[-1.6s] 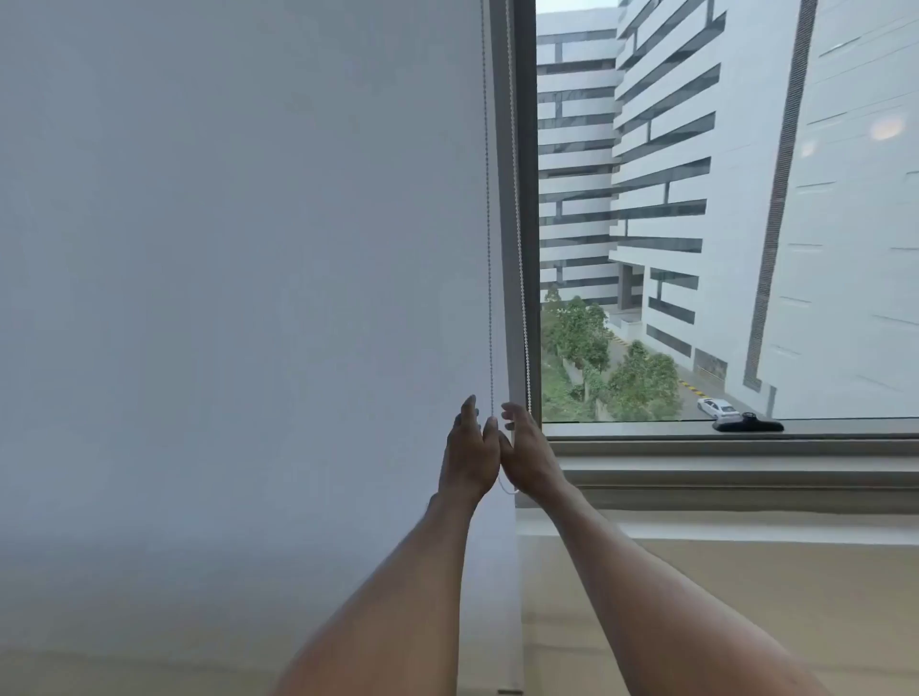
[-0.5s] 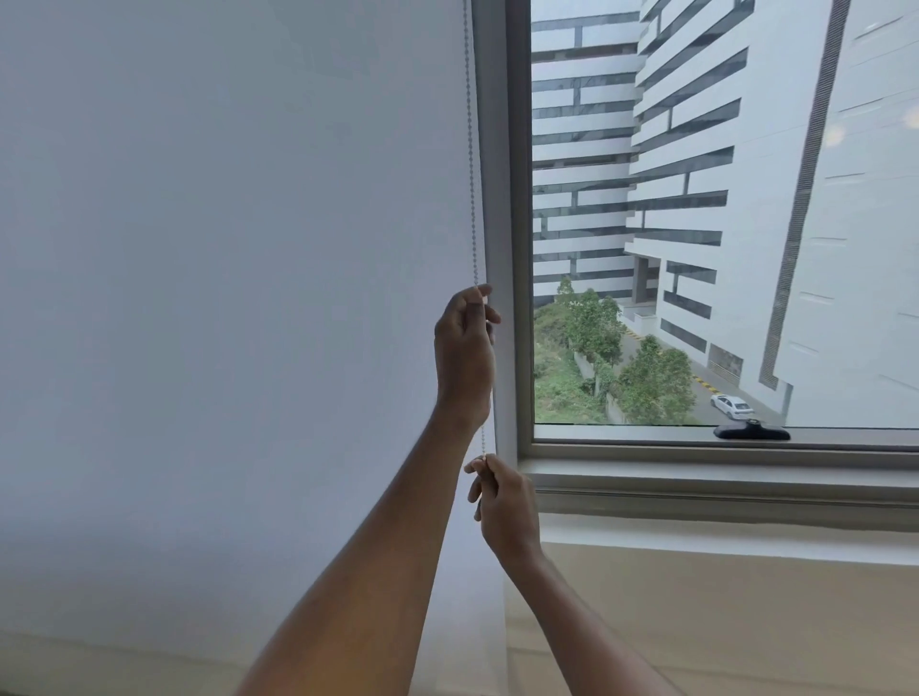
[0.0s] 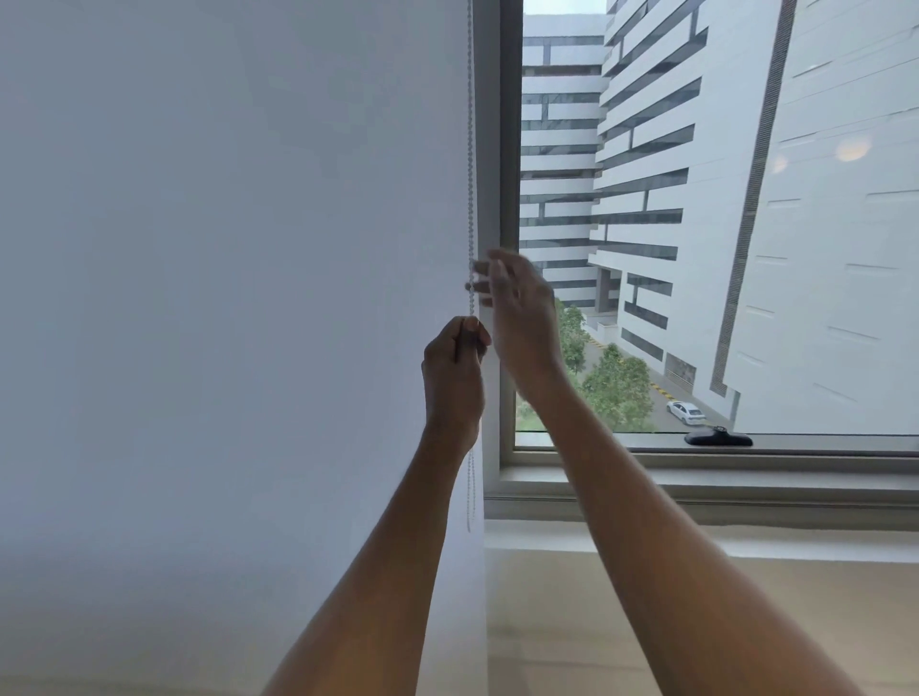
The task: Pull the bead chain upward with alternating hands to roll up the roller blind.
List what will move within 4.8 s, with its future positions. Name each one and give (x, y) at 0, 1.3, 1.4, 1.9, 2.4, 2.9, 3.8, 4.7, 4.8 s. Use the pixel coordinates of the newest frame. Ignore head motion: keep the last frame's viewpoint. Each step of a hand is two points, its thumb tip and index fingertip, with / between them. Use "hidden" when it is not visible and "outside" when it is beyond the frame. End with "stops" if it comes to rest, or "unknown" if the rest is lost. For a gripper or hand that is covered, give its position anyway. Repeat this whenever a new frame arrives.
white roller blind: (237, 344) (239, 327) (240, 331) (243, 329) (249, 324) (244, 308) (240, 295) (249, 280) (250, 280)
left hand: (466, 338)/(486, 354) (478, 455)/(496, 476) (462, 436)/(486, 436) (456, 191)/(490, 198) (462, 275)/(484, 275) (460, 347)/(475, 358) (462, 474)/(480, 485) (442, 177)/(472, 184) (442, 149)/(475, 156)
right hand: (498, 266)/(485, 256) (478, 340)/(461, 359) (480, 358)/(463, 375) (479, 422)/(468, 436) (480, 480)/(458, 486) (499, 365)/(491, 348) (465, 327)/(448, 345) (463, 446)/(448, 457) (466, 452)/(450, 461)

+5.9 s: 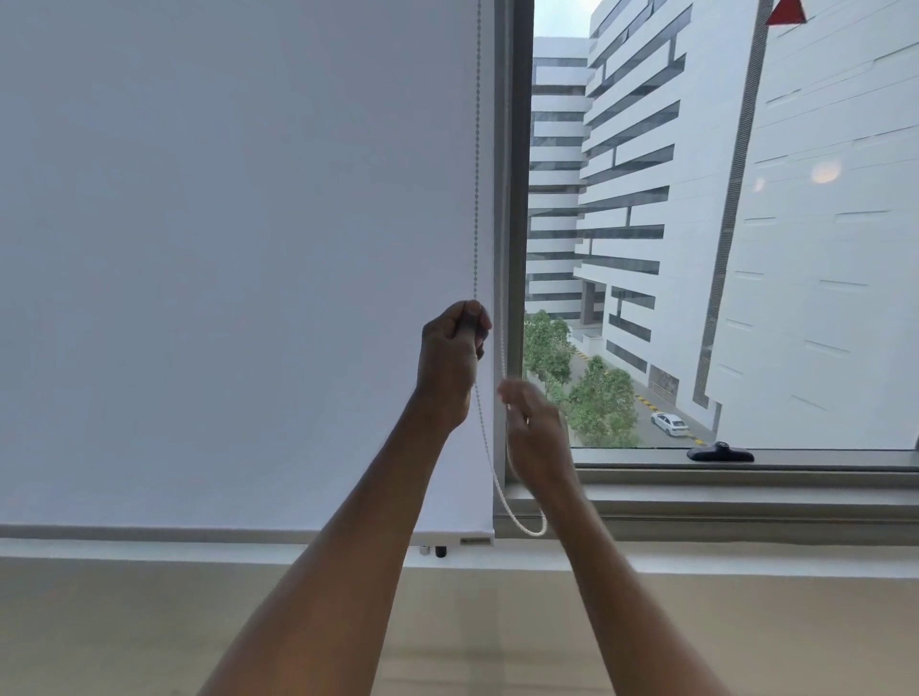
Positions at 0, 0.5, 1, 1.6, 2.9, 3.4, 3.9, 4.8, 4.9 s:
white roller blind: (246, 268) (250, 262) (254, 248) (266, 236) (259, 195) (239, 171) (255, 166) (250, 133) (247, 125)
left hand: (473, 329)/(493, 336) (485, 403)/(502, 418) (450, 404)/(460, 396) (460, 168)/(492, 175) (478, 405)/(491, 420) (477, 496)/(494, 512) (457, 341)/(484, 341) (470, 336)/(488, 353) (463, 350)/(481, 368)
right hand: (513, 399)/(499, 377) (491, 259)/(465, 274) (483, 352)/(468, 374) (471, 444)/(460, 462) (479, 240)/(454, 248) (471, 370)/(456, 389) (471, 431)/(463, 450) (471, 491)/(454, 507) (473, 502)/(451, 508)

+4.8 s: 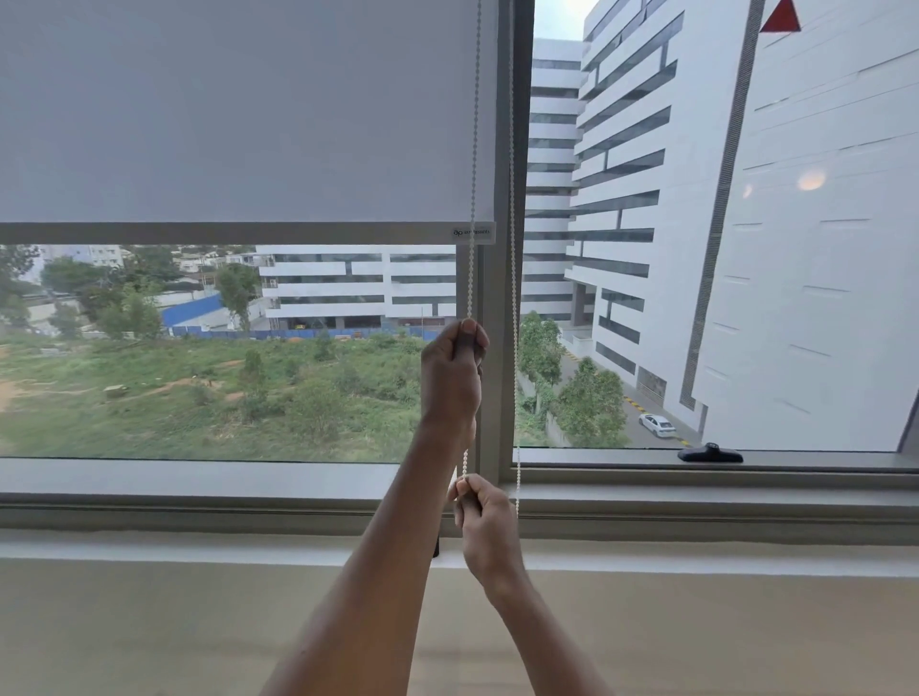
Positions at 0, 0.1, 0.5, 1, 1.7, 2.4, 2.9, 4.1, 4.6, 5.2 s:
white bead chain: (472, 287) (465, 285) (465, 289) (466, 297) (471, 283) (469, 285) (470, 286) (477, 281) (482, 269) (486, 285)
white roller blind: (247, 122) (244, 114) (249, 109) (256, 96) (246, 91) (232, 58) (220, 26) (231, 1) outside hidden
left hand: (468, 334)/(487, 351) (461, 347)/(479, 366) (462, 393)/(476, 411) (467, 466)/(487, 470) (464, 261)/(495, 273) (467, 361)/(481, 377) (464, 425)/(479, 446) (471, 96)/(498, 115) (478, 242)/(495, 260) (483, 342)/(494, 358)
right hand: (467, 490)/(449, 506) (468, 502)/(446, 507) (477, 323)/(459, 318) (463, 352)/(445, 373) (468, 381)/(458, 399) (483, 319)/(466, 307) (468, 225)/(442, 239) (473, 344)/(451, 359) (476, 433)/(455, 434) (496, 191)/(477, 193)

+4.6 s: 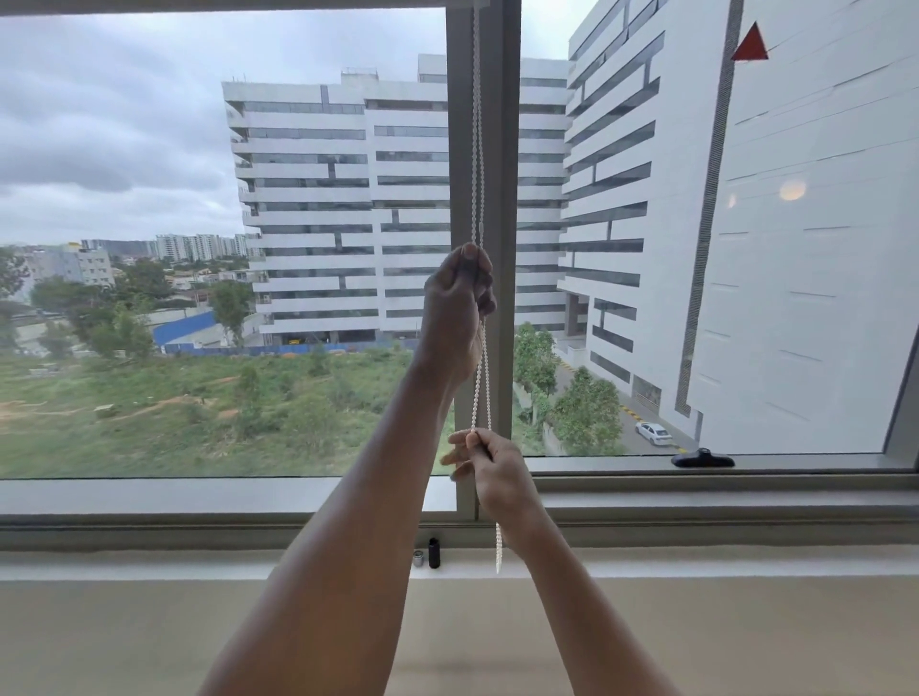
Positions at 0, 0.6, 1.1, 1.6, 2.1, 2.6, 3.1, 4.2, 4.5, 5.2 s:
white bead chain: (478, 287) (482, 302) (477, 287) (467, 301) (473, 316) (474, 309) (488, 320) (486, 330) (488, 319) (478, 307)
left hand: (474, 262)/(490, 279) (481, 355)/(491, 370) (468, 418)/(482, 444) (442, 295)/(478, 311) (468, 229)/(489, 251) (471, 340)/(487, 362) (487, 398)/(502, 423) (475, 259)/(504, 268) (479, 290)/(502, 302) (478, 344)/(497, 358)
right hand: (476, 443)/(455, 445) (490, 215)/(472, 217) (476, 292)/(456, 307) (465, 378)/(453, 395) (470, 407)/(459, 424) (500, 469)/(480, 445) (491, 262)/(470, 271) (478, 404)/(467, 419) (474, 429)/(465, 444) (492, 292)/(476, 287)

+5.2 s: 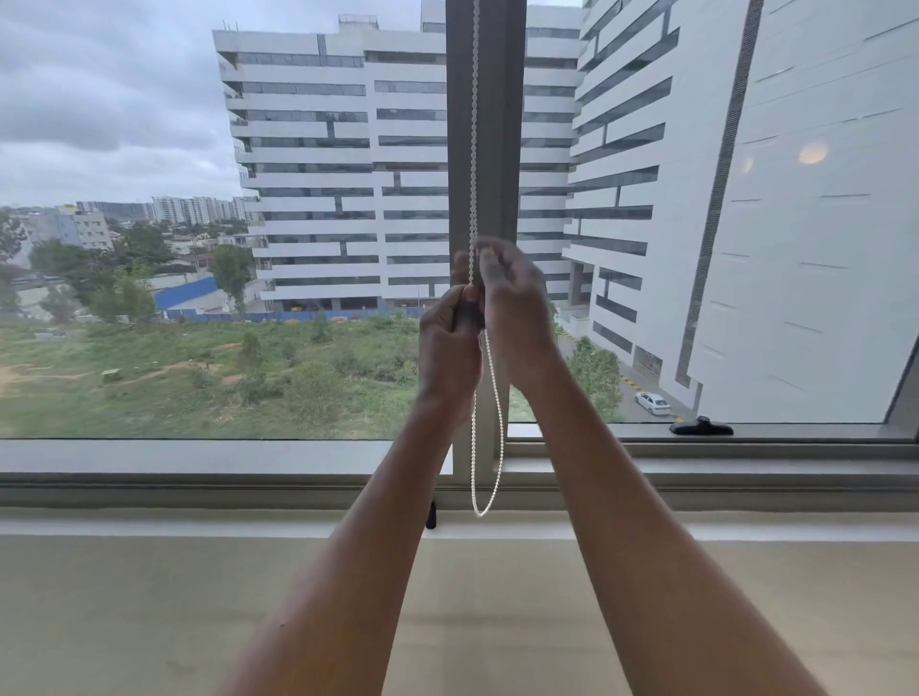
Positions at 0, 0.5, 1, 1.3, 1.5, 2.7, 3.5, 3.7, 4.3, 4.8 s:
white bead chain: (472, 265) (469, 260) (467, 264) (476, 270) (485, 271) (504, 263) (494, 274) (488, 260) (484, 268) (479, 266)
left hand: (472, 305)/(492, 319) (470, 363)/(489, 371) (446, 279)/(480, 285) (467, 191)/(501, 198) (478, 226)/(501, 231) (497, 364)/(529, 388) (469, 135)/(503, 101) (472, 202)/(499, 182) (483, 300)/(501, 311) (472, 383)/(488, 403)
right hand: (488, 248)/(471, 244) (464, 258)/(443, 269) (465, 330)/(450, 345) (467, 341)/(456, 367) (473, 361)/(462, 383) (508, 82)/(479, 100) (487, 175)/(476, 207) (485, 242)/(471, 264) (486, 363)/(477, 380) (477, 448)/(468, 464)

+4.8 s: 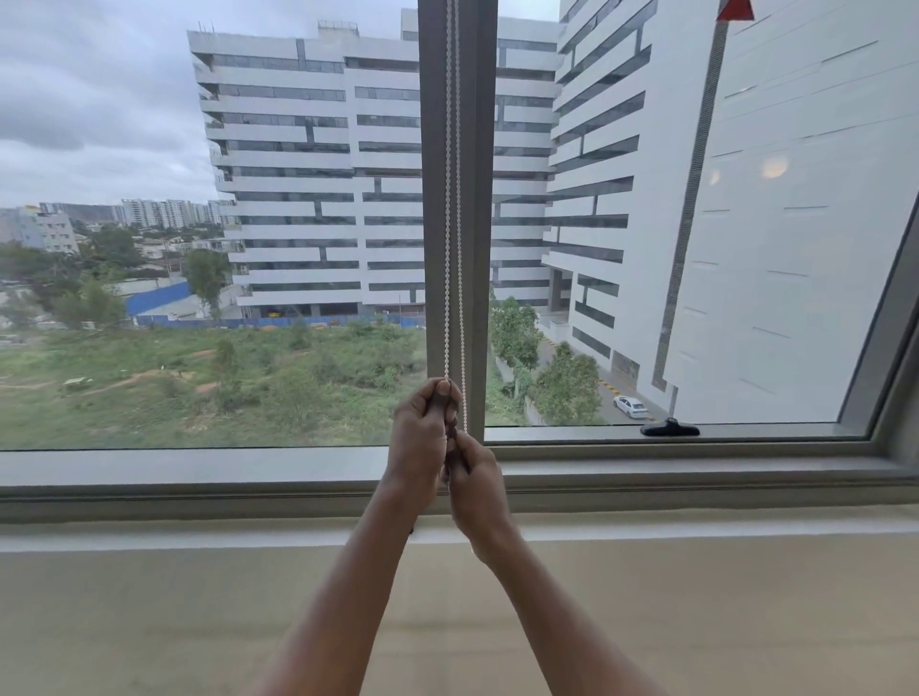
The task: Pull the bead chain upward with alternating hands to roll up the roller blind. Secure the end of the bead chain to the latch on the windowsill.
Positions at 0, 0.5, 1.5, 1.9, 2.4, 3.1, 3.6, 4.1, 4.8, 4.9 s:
white bead chain: (451, 273) (441, 279) (425, 292) (414, 343) (423, 383) (434, 376) (425, 379) (447, 372) (449, 364) (448, 365)
small clear chain clip: (392, 524) (392, 524) (392, 524) (392, 524) (392, 524) (392, 524) (392, 524) (392, 524) (382, 511) (388, 504)
left hand: (444, 387)/(460, 406) (434, 397)/(448, 418) (405, 404)/(417, 414) (382, 420)/(398, 433) (397, 494)/(409, 509) (422, 490)/(425, 488) (426, 507)/(425, 504) (384, 528)/(382, 520) (385, 514)/(387, 505) (394, 509)/(390, 499)
right hand: (451, 451)/(441, 467) (475, 429)/(457, 439) (443, 325)/(425, 331) (433, 430)/(418, 432) (414, 514)/(403, 506) (426, 495)/(424, 492) (425, 502)/(430, 496) (428, 501)/(429, 496) stops

